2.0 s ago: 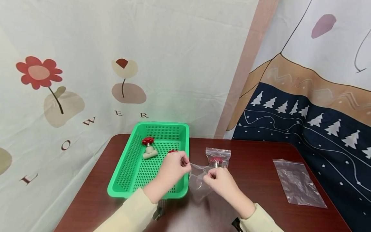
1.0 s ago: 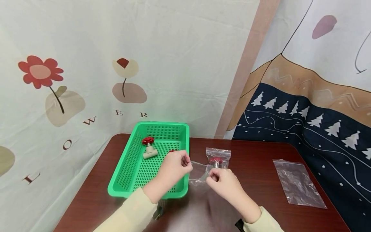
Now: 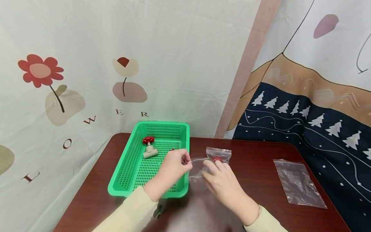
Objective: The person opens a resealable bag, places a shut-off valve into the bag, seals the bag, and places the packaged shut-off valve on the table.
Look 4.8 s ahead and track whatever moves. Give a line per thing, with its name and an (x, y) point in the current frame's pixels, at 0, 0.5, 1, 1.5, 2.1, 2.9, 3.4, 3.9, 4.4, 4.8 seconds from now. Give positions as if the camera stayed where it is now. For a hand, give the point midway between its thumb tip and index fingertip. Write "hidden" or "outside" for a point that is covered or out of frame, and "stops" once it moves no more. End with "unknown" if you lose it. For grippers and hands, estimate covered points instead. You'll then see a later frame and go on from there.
clear resealable plastic bag: (201, 177) (203, 181) (201, 181) (199, 180) (202, 174) (207, 172) (208, 172) (210, 171) (211, 170) (214, 169)
left hand: (183, 164) (187, 166) (186, 166) (185, 164) (188, 162) (190, 162) (190, 164) (167, 156) (166, 160) (168, 160)
right hand: (200, 177) (197, 174) (196, 183) (198, 184) (203, 177) (212, 165) (216, 165) (221, 164) stops

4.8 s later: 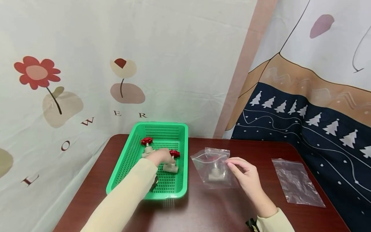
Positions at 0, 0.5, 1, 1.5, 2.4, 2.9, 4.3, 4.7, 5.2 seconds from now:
beige shut-off valve with red handwheel: (172, 162) (172, 162) (172, 162) (172, 163) (170, 157) (169, 144) (181, 142) (187, 144) (191, 149)
left hand: (167, 161) (167, 165) (167, 164) (165, 167) (166, 158) (166, 145) (176, 143) (182, 147) (186, 151)
right hand: (222, 164) (222, 165) (221, 166) (220, 165) (221, 166) (220, 166) (214, 167) (213, 164) (212, 163)

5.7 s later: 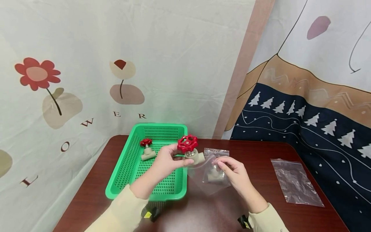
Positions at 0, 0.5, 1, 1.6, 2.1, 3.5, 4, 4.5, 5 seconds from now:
beige shut-off valve with red handwheel: (192, 151) (194, 154) (195, 156) (197, 158) (196, 158) (195, 163) (195, 161) (197, 162) (198, 162)
left hand: (187, 154) (189, 157) (191, 159) (193, 160) (192, 157) (187, 151) (183, 149) (183, 151) (189, 153)
right hand: (211, 163) (210, 163) (209, 163) (206, 159) stops

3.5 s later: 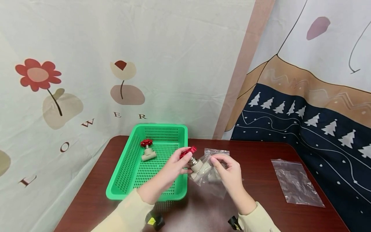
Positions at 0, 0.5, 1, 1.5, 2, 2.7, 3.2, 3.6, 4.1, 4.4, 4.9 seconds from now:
beige shut-off valve with red handwheel: (195, 163) (195, 162) (197, 162) (198, 162) (201, 165) (200, 164) (201, 165) (203, 166) (203, 169) stops
left hand: (187, 151) (183, 149) (183, 151) (189, 153) (192, 157) (194, 157) (194, 160) (195, 161) (197, 164) stops

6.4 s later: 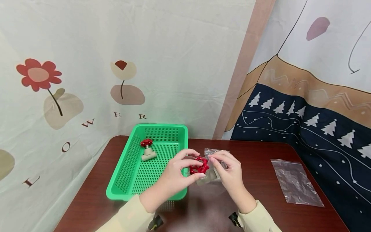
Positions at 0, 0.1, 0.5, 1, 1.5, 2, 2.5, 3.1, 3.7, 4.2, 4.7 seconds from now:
clear resealable plastic bag: (210, 173) (210, 173) (210, 176) (209, 174) (208, 173) (207, 177) (205, 183) (207, 188) (207, 189) (208, 187) (203, 192)
beige shut-off valve with red handwheel: (205, 170) (205, 171) (204, 173) (204, 172) (203, 172) (202, 173) (202, 174) (201, 173) (199, 173) (200, 175) (197, 173)
left hand: (199, 171) (199, 172) (197, 176) (198, 177) (198, 178) (199, 180) (198, 173) (195, 168) (194, 167) (194, 169) (194, 166)
right hand: (205, 159) (205, 159) (204, 162) (204, 163) (204, 163) (203, 163) (204, 162) (207, 159) (203, 164) (203, 165) (199, 168)

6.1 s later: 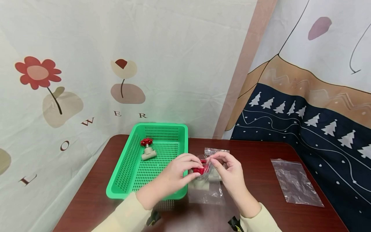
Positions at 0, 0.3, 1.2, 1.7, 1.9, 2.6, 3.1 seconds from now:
clear resealable plastic bag: (206, 183) (208, 181) (209, 174) (209, 174) (209, 174) (208, 171) (207, 169)
beige shut-off valve with red handwheel: (201, 175) (202, 173) (206, 172) (207, 174) (208, 174) (205, 170) (205, 168)
left hand: (197, 173) (196, 173) (195, 166) (191, 165) stops
right hand: (206, 160) (207, 160) (212, 159) (213, 159) (213, 159) (214, 157) (215, 154)

